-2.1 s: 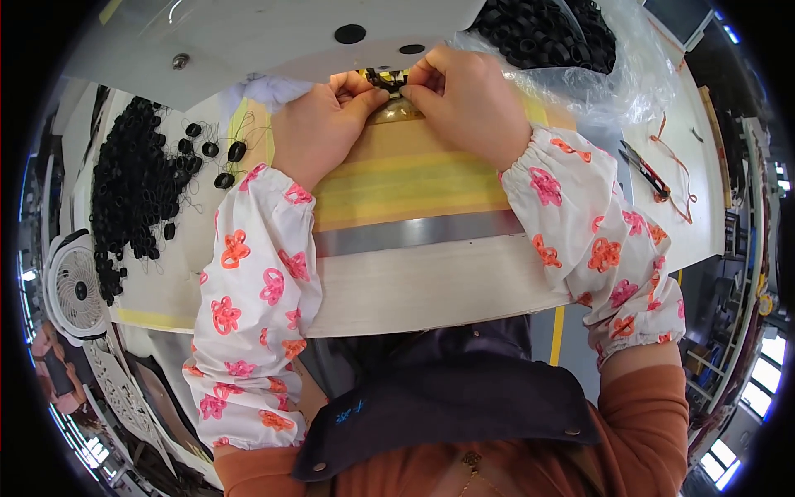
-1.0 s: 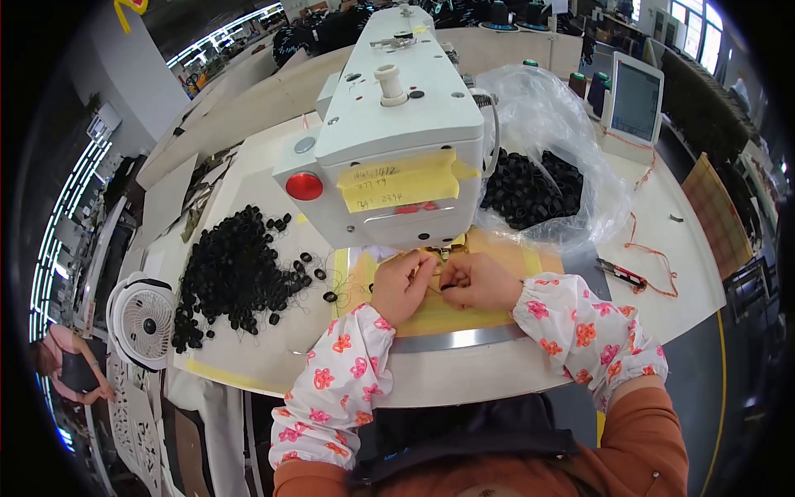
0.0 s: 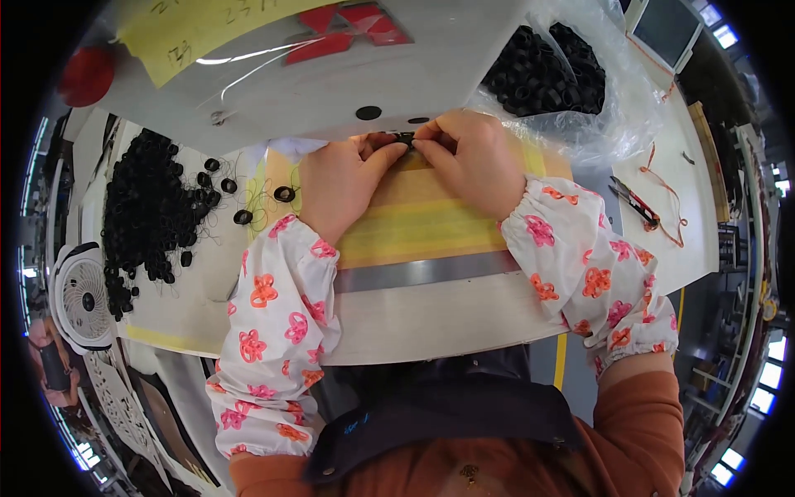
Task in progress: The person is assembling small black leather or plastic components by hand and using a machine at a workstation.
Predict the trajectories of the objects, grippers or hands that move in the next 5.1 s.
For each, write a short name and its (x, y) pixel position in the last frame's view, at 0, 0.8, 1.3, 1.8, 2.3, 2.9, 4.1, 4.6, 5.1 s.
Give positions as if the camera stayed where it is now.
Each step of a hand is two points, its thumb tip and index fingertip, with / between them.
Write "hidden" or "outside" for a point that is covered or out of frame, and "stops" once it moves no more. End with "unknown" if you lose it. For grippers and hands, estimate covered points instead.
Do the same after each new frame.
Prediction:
small black loop: (405, 139) (409, 139) (403, 134) (408, 130) (266, 187) stops
small black loop: hidden hidden hidden hidden hidden hidden (457, 149) (424, 145) (410, 155)
left hand: (398, 148)/(384, 147) (397, 143)/(384, 145) (392, 139)/(381, 144) (396, 138)/(384, 141) (281, 151)/(269, 165) (391, 148)/(386, 124) (411, 150)/(404, 143) (385, 141)/(378, 140) (382, 155)/(382, 157)
right hand: (421, 142)/(428, 136) (432, 138)/(443, 133) (427, 137)/(438, 132) (427, 135)/(436, 132) (418, 133)/(436, 132) (537, 81)/(526, 76) (464, 154)/(454, 143) (428, 152)/(423, 133) (410, 164)/(407, 138)

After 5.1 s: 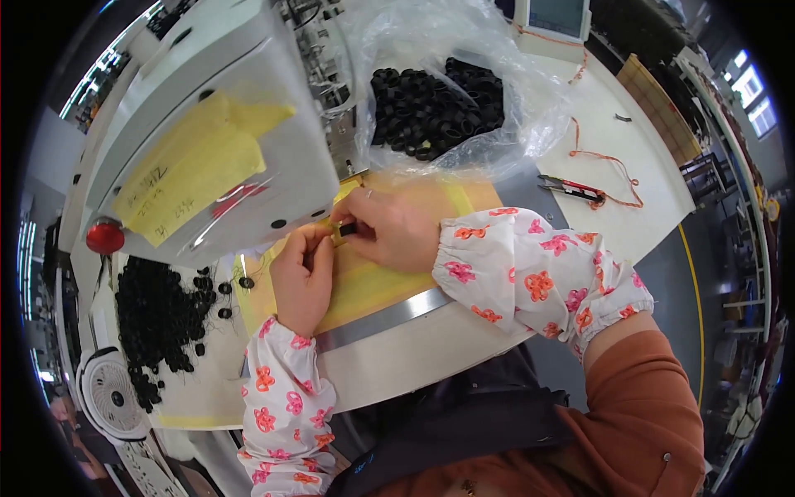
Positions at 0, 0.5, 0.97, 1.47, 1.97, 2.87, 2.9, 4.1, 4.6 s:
small black loop: (348, 229) (319, 225) (296, 223) (299, 234) (328, 254) (345, 215) stops
left hand: (326, 235)/(328, 236) (310, 233)/(313, 231) (318, 240)/(310, 240) (311, 236)/(312, 242) (346, 253)/(345, 245) (339, 223)/(332, 222) (339, 224)/(331, 223) (341, 221)/(331, 228) (338, 224)/(324, 226)
right hand: (351, 235)/(340, 216) (350, 241)/(337, 226) (336, 238)/(326, 219) (333, 247)/(323, 231) (356, 258)/(338, 244) (360, 211)/(363, 206) (359, 211)/(363, 207) (360, 210)/(371, 202) (363, 211)/(373, 204)

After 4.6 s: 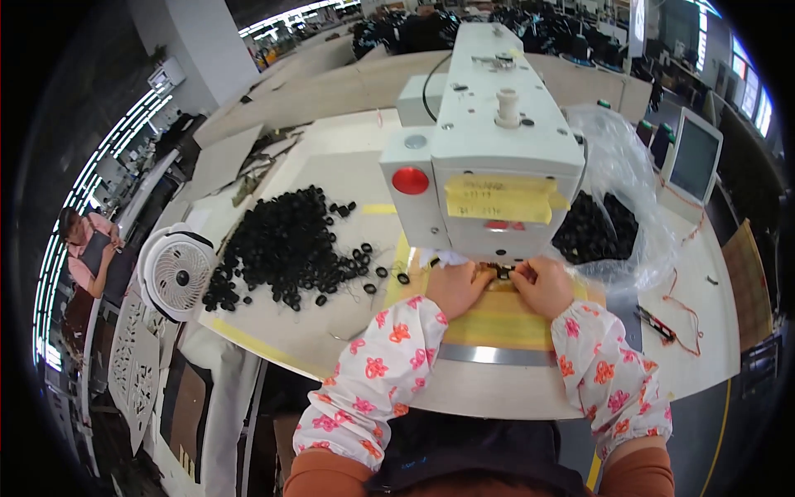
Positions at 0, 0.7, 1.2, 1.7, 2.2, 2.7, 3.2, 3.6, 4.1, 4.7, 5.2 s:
small black loop: (503, 272) (396, 284) stops
small black loop: hidden (505, 293) (500, 275) (504, 268) (504, 270) (506, 268) (505, 268) (501, 268) (418, 271) stops
left hand: (486, 276)/(473, 272) (494, 294)/(497, 289) (490, 283)/(489, 272) (497, 278)/(487, 276) (492, 275)/(484, 276) (495, 271)/(484, 275) (491, 269)/(479, 270) (487, 269)/(476, 270) (392, 264)/(385, 279) (479, 273)/(476, 258) (487, 273)/(476, 257)
right hand: (513, 275)/(522, 274) (502, 299)/(505, 295) (502, 279)/(504, 272) (508, 274)/(512, 270) (514, 274)/(518, 274) (518, 273)/(523, 270) (511, 270)/(517, 267) (508, 270)/(514, 268) (503, 261)/(512, 260) (556, 238)/(552, 227) (557, 243)/(554, 224)

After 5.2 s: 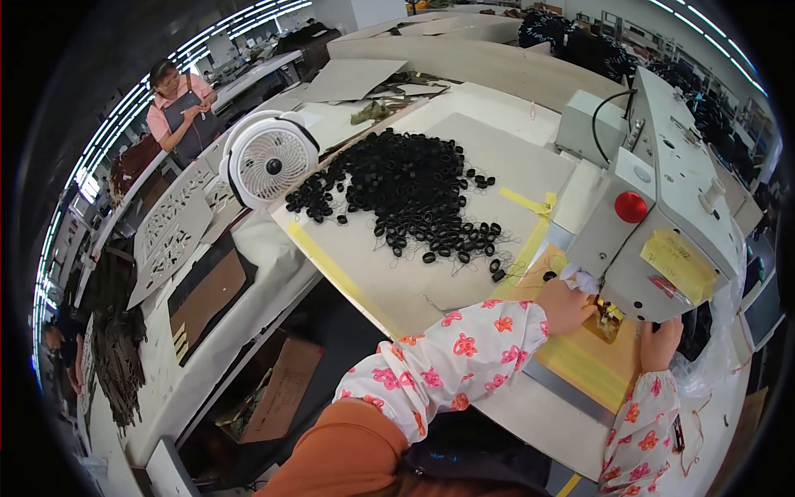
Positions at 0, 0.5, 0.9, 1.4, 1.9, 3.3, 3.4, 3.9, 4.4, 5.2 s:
small black loop: hidden (615, 320) (617, 328) (609, 329) (603, 327) (608, 337) (610, 338) (606, 319) (606, 329) hidden
left hand: (590, 309)/(588, 289) (595, 299)/(591, 295) (596, 323)/(591, 324) (595, 326)/(594, 323) (592, 333)/(594, 326) (603, 346)/(598, 330) (602, 349)/(603, 327) (606, 330)/(610, 321) (602, 327)/(605, 325) (581, 321)/(575, 318)
right hand: (652, 315)/(659, 299) (614, 327)/(617, 316) (612, 334)/(614, 321) (610, 335)/(610, 323) (612, 331)/(616, 325) (617, 335)/(617, 324) (618, 331)/(619, 321) (613, 328)/(617, 321) (604, 335)/(615, 326) (581, 331)/(590, 320)

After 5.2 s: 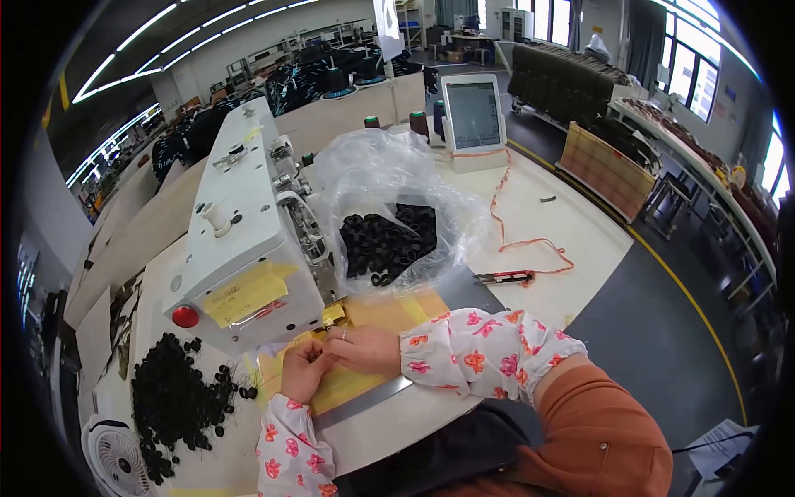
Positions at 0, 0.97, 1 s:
left hand: (336, 353)/(331, 356) (357, 339)/(358, 348) (357, 338)/(359, 346)
right hand: (341, 361)/(332, 351) (365, 345)/(352, 334) (366, 344)/(353, 333)

